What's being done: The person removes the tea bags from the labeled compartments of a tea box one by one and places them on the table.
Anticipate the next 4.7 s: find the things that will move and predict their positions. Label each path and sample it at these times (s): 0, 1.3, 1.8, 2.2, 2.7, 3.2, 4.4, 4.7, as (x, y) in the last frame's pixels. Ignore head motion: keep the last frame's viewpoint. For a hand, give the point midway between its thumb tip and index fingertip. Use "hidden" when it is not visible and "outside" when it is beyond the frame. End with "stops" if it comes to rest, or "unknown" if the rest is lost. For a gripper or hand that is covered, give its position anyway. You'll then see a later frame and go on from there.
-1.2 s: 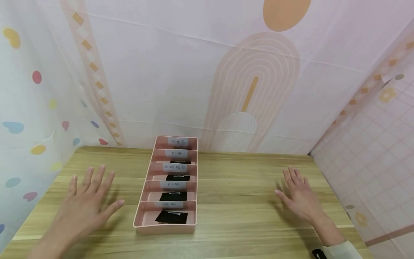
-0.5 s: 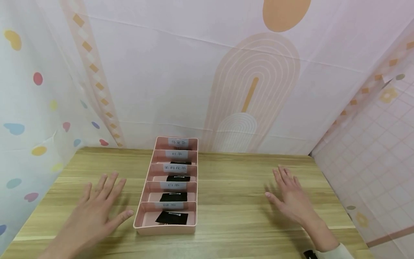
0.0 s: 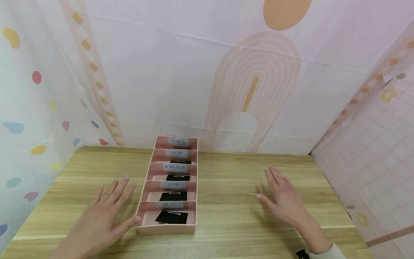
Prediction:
left hand: (131, 199) (140, 208) stops
right hand: (251, 181) (230, 186) (221, 188) (214, 190) (202, 197) (182, 209) (164, 223) (165, 225)

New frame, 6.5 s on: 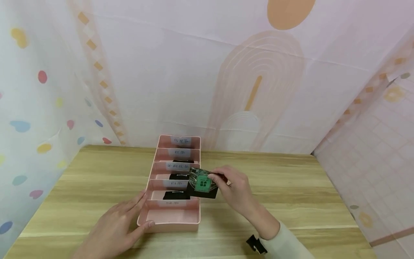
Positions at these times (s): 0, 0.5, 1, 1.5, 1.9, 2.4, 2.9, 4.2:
black and bright green tea bag: (202, 183) (216, 175) (218, 173) (217, 175) (218, 177) (217, 179) stops
right hand: (200, 175) (210, 164) (212, 161) (212, 163) (211, 165) (212, 169) (211, 169) (217, 160)

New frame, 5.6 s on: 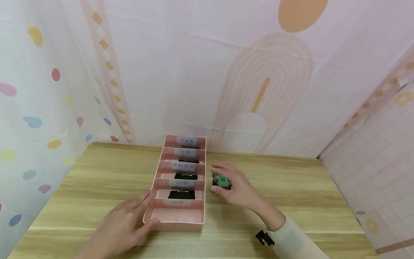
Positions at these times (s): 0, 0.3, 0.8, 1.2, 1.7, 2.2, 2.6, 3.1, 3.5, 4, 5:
black and white tea bag: (182, 195) (182, 195) (182, 195) (182, 195) (177, 195) (177, 195) (178, 197) (178, 196) (180, 192) (187, 186) (206, 174)
right hand: (201, 177) (193, 184) (180, 193) (172, 198) (170, 200) (171, 200) (171, 199) (171, 195) (175, 188) (182, 179) (203, 166)

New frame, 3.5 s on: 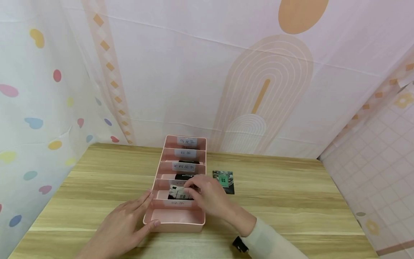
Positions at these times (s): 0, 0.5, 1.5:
black and white tea bag: (180, 193) (187, 186) (206, 175)
right hand: (175, 189) (182, 179) (204, 167)

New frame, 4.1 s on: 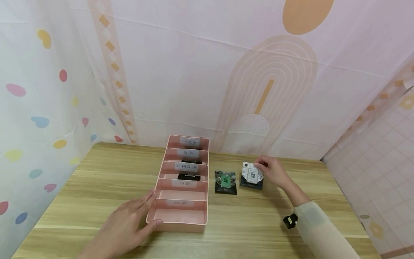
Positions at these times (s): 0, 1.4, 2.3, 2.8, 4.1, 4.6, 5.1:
black and white tea bag: (252, 176) (253, 183) stops
right hand: (245, 165) (242, 172) (245, 168) (244, 164) (224, 166) (211, 169) (193, 174)

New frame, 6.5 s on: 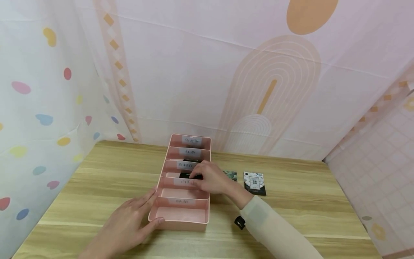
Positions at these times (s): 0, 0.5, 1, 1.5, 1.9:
right hand: (181, 180) (182, 180) (181, 179) (182, 176) (185, 173)

